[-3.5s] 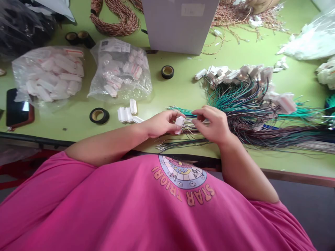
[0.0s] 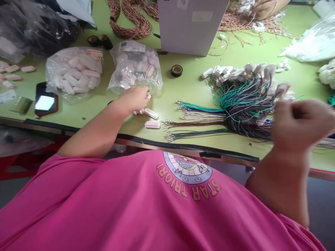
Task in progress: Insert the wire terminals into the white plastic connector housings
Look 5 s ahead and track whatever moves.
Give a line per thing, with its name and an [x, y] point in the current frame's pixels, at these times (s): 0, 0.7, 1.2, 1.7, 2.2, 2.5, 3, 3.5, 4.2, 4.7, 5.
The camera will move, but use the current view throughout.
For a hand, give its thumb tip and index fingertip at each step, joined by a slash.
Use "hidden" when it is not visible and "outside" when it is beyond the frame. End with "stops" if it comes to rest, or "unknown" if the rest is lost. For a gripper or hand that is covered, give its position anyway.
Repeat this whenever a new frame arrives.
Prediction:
white plastic connector housing: [148, 96] [180, 107] [182, 109] [182, 110] [178, 110] [177, 111] [178, 111] [178, 112] [181, 114] [181, 114] [182, 116]
thin wire with metal terminal: hidden [194, 131] [189, 114] [190, 115] [192, 111] hidden hidden hidden hidden hidden hidden
white wire with metal terminal: hidden hidden hidden hidden hidden [190, 122] [191, 120] [200, 97] [190, 116] [190, 116] [188, 119]
left hand: [151, 99]/[149, 95] [184, 114]/[186, 103] [182, 114]/[187, 103] [183, 117]/[186, 104] [180, 120]/[185, 107] [177, 121]/[184, 109] [178, 121]/[185, 109] [180, 121]/[185, 110] [184, 119]/[186, 109] [185, 118]/[185, 109] [186, 121]/[185, 112]

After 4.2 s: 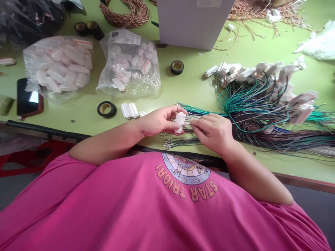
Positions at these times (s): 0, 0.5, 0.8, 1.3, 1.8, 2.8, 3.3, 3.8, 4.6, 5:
white plastic connector housing: [180, 122] [180, 122] [181, 124] [182, 126] [179, 129] [193, 117] [190, 117] [190, 117] [188, 124] [187, 125]
thin wire with metal terminal: hidden hidden hidden hidden [196, 125] [202, 117] [200, 117] [198, 118] hidden hidden
left hand: [183, 128]/[186, 115] [184, 127]/[185, 115] [186, 130]/[185, 118] [185, 133]/[186, 120] [180, 136]/[184, 127] [198, 120]/[198, 110] [197, 120]/[194, 111] [196, 120]/[193, 113] [190, 127]/[192, 120] [189, 129]/[191, 123]
right hand: [194, 125]/[191, 127] [196, 126]/[195, 128] [192, 130]/[190, 133] [188, 129]/[186, 132] [200, 123]/[198, 126] [207, 120]/[204, 123] [204, 118]/[202, 122] [202, 121]/[201, 126] [204, 118]/[201, 120] [200, 115]/[199, 119]

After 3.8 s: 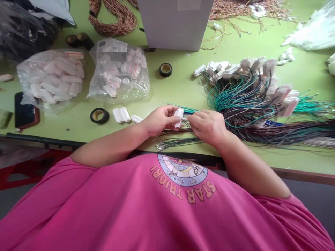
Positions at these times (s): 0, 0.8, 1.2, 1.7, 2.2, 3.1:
white plastic connector housing: [178, 117] [178, 124] [178, 125] [180, 121] [180, 117] [178, 123]
left hand: [184, 120]/[182, 113] [180, 128]/[182, 120] [180, 129]/[182, 124] [183, 123]/[184, 115] [183, 120]/[184, 109] [182, 127]/[181, 118]
right hand: [191, 121]/[191, 125] [194, 117]/[193, 120] [190, 115]/[191, 118] [193, 117]/[190, 119] [194, 118]/[192, 122] [196, 109]/[194, 113]

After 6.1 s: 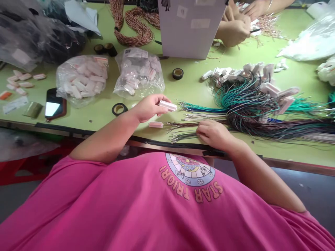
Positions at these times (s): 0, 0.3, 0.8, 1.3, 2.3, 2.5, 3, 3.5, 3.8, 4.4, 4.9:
white plastic connector housing: [167, 105] [180, 101] [180, 107] [184, 113] stops
thin wire with metal terminal: hidden [197, 131] [190, 123] [194, 117] [192, 119] [193, 119] [190, 121] hidden hidden hidden hidden
white wire with metal terminal: hidden hidden hidden hidden hidden hidden hidden [192, 122] [192, 121] [201, 108] [194, 116]
left hand: [170, 112]/[170, 106] [182, 105]/[181, 98] [183, 109]/[183, 101] [186, 116]/[190, 107] [186, 118]/[189, 108] [186, 118]/[189, 108] [189, 122]/[190, 113] [184, 120]/[188, 110] [185, 120]/[188, 111] [186, 121]/[188, 113] [187, 118]/[189, 110]
right hand: [197, 133]/[197, 137] [201, 133]/[197, 132] [192, 124]/[191, 128] [197, 117]/[192, 119] [196, 120]/[194, 124] [196, 120]/[194, 124] [191, 122]/[189, 127] [196, 120]/[194, 123] [194, 123]/[194, 126] [206, 110]/[201, 112] [196, 118]/[191, 121]

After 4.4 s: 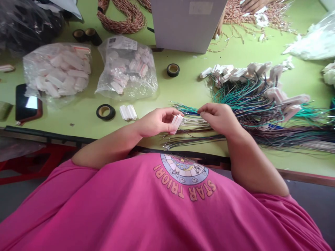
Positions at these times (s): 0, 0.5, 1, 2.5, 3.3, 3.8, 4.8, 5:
white plastic connector housing: [176, 123] [178, 123] [178, 122] [188, 113] [188, 114] [189, 116] [185, 124] [184, 125]
white wire with metal terminal: [198, 113] [190, 124] [187, 124] hidden hidden hidden hidden hidden
left hand: [180, 130]/[182, 119] [181, 127]/[185, 116] [182, 129]/[183, 116] [192, 118]/[193, 105] [191, 119]/[191, 109] [195, 122]/[192, 113] [187, 128]/[188, 120] [186, 129]/[187, 122]
right hand: [202, 116]/[197, 117] [192, 126]/[186, 128] [189, 126]/[186, 129] [201, 116]/[198, 119] [200, 116]/[197, 120] [194, 118]/[192, 123] [198, 115]/[195, 118] [197, 116]/[195, 120]

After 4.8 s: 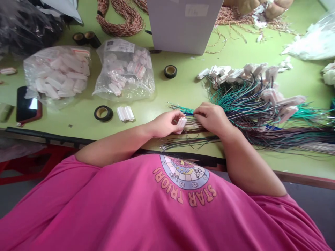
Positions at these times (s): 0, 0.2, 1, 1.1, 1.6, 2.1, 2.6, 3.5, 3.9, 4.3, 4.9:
thin wire with metal terminal: [193, 114] [190, 116] [192, 117] [192, 117] [188, 120] hidden hidden hidden hidden hidden hidden
thin wire with metal terminal: hidden hidden hidden hidden hidden [195, 112] [197, 110] [194, 118] [189, 119] stops
left hand: [183, 129]/[184, 121] [182, 130]/[184, 122] [184, 122]/[188, 112] [184, 122]/[187, 113] [186, 125]/[186, 118] [185, 128]/[186, 121] [186, 129]/[186, 121] [188, 123]/[187, 115] [188, 125]/[186, 116] stops
right hand: [194, 115]/[192, 119] [193, 117]/[192, 121] [194, 119]/[193, 123] [195, 119]/[193, 123] [188, 121]/[188, 126] [197, 111]/[195, 114] [198, 108]/[199, 111] [196, 119]/[193, 123] [190, 118]/[189, 123] [190, 119]/[192, 125] [190, 118]/[189, 122]

